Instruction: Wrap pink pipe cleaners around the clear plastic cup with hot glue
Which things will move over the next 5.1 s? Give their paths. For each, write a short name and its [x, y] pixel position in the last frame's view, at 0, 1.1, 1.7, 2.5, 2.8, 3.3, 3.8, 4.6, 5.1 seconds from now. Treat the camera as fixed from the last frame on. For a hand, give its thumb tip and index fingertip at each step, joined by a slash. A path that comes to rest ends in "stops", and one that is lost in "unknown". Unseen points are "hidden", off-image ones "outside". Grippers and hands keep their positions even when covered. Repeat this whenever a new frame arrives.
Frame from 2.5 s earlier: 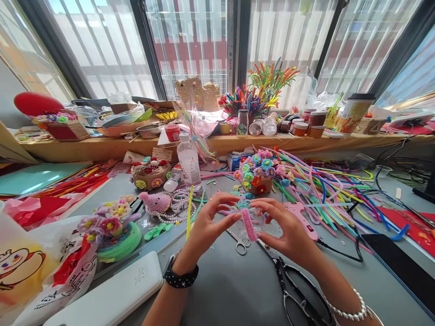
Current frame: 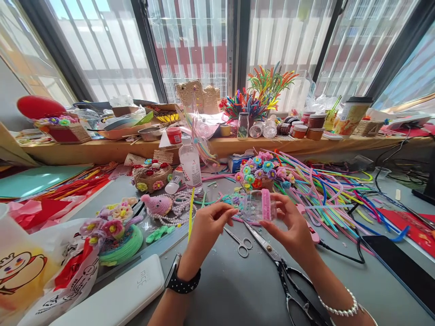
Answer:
clear plastic cup with pink strips: [257, 206] [259, 215] [253, 213] [251, 211] [246, 205] [254, 208] [258, 208] [258, 209] [261, 212]
left hand: [237, 207]/[236, 216] [245, 216]/[244, 225] [253, 213]/[247, 201] [261, 224]/[241, 198] [251, 215]/[234, 190] [258, 226]/[244, 197] [254, 223]/[246, 196] [263, 224]/[246, 202] [258, 219]/[249, 202]
right hand: [260, 220]/[267, 198] [255, 224]/[261, 207] [252, 236]/[261, 209] [276, 209]/[269, 207] [282, 202]/[278, 201] [268, 219]/[267, 220] [276, 212]/[271, 223] [272, 208]/[273, 215] [278, 210]/[273, 209]

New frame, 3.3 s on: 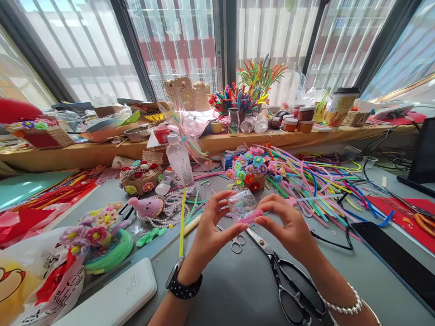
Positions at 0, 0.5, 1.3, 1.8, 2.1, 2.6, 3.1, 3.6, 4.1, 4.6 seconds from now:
clear plastic cup with pink strips: [243, 206] [247, 205] [247, 207] [251, 209] [251, 211] [240, 203] [244, 206] [247, 212] [248, 222] [248, 224]
left hand: [247, 223]/[233, 195] [243, 221]/[236, 193] [252, 221]/[236, 200] [247, 216]/[239, 199] [250, 217]/[241, 200] [232, 209]/[230, 193] [239, 217]/[232, 197] [245, 214]/[244, 200] [262, 229]/[253, 212] [262, 228]/[256, 212]
right hand: [257, 216]/[256, 217] [264, 209]/[260, 220] [261, 205]/[263, 211] [266, 206]/[262, 206] [262, 211]/[264, 215] [274, 196]/[273, 208] [274, 200]/[268, 216] [260, 208]/[261, 221] [261, 213]/[259, 225] [259, 214]/[259, 225]

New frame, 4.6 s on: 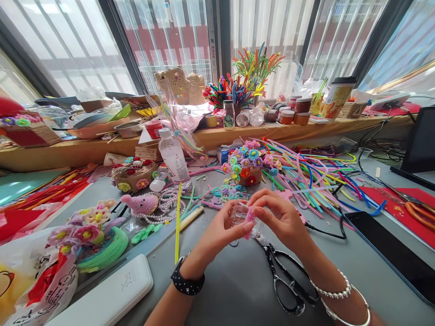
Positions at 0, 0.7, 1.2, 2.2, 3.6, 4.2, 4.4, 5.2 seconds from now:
clear plastic cup with pink strips: [242, 218] [240, 216] [236, 212] [167, 184] [194, 186] [225, 223] [227, 219] [200, 196]
pink pipe cleaner: hidden hidden hidden [224, 209] [246, 184] [251, 181] [248, 184] [226, 201]
left hand: [255, 222]/[250, 206] [255, 221]/[248, 204] [252, 225]/[238, 196] [145, 188]/[182, 179] [179, 186]/[196, 179] [223, 224]/[241, 207] [223, 220]/[238, 202] [187, 192]/[205, 184]
right hand: [253, 208]/[253, 219] [250, 208]/[250, 218] [246, 213]/[249, 216] [256, 194]/[251, 197] [252, 172]/[252, 174] [252, 178]/[249, 177] [246, 181]/[241, 191] [230, 208]/[234, 220]

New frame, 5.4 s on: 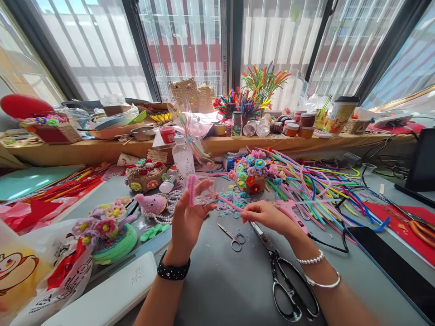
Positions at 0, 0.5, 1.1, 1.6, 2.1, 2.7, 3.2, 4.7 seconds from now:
clear plastic cup with pink strips: [202, 191] [189, 186] [216, 194] [231, 202] [235, 210] [234, 209] [234, 209] [237, 209]
pink pipe cleaner: [235, 206] [231, 201] [250, 200] [242, 214] [250, 217] [248, 222] [245, 227] [244, 227]
left hand: [189, 188]/[201, 181] [177, 187]/[192, 176] [215, 194]/[214, 183] [236, 202]/[232, 192] [247, 213]/[235, 191] [248, 215]/[234, 195] [246, 212]/[232, 193] [242, 211]/[236, 194]
right hand: [240, 214]/[243, 225] [243, 208]/[240, 207] [264, 191]/[260, 197] [249, 205]/[250, 204] [247, 203]/[247, 202] [245, 203]/[242, 189] [243, 206]/[240, 192] [243, 214]/[244, 189]

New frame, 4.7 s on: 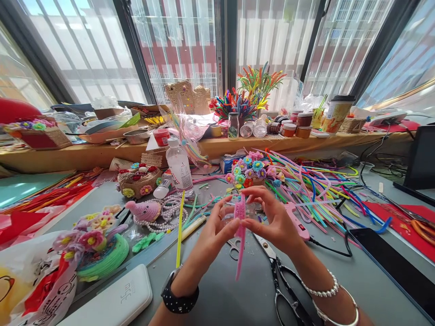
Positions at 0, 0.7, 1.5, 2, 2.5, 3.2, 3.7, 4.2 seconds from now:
pink pipe cleaner: [242, 237] [242, 233] [251, 234] [247, 238] [247, 242] [244, 236] [247, 235] [248, 234]
left hand: [239, 218]/[234, 198] [237, 209]/[234, 201] [239, 210]/[236, 202] [236, 208]/[236, 196] [251, 225]/[236, 199] [250, 226]/[229, 193] [244, 218]/[228, 192] [250, 221]/[239, 201]
right hand: [241, 220]/[242, 194] [243, 221]/[241, 196] [248, 208]/[244, 192] [248, 208]/[245, 202] [245, 209]/[242, 203] [243, 211]/[241, 200] stops

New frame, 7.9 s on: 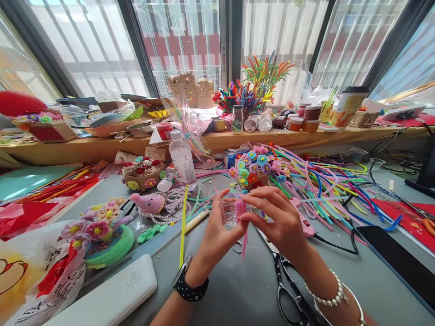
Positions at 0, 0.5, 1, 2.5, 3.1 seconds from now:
clear plastic cup with pink strips: [232, 212] [235, 213] [235, 217] [240, 219] [232, 200]
pink pipe cleaner: [245, 229] [246, 224] [247, 230] [250, 240] [246, 205]
left hand: [248, 216]/[231, 192] [240, 225]/[231, 187] [241, 230]/[232, 189] [250, 223]/[242, 198] [234, 203]/[224, 190]
right hand: [244, 213]/[240, 200] [246, 223]/[248, 220] [245, 232]/[248, 227] [247, 208]/[247, 214] [239, 223]/[242, 191]

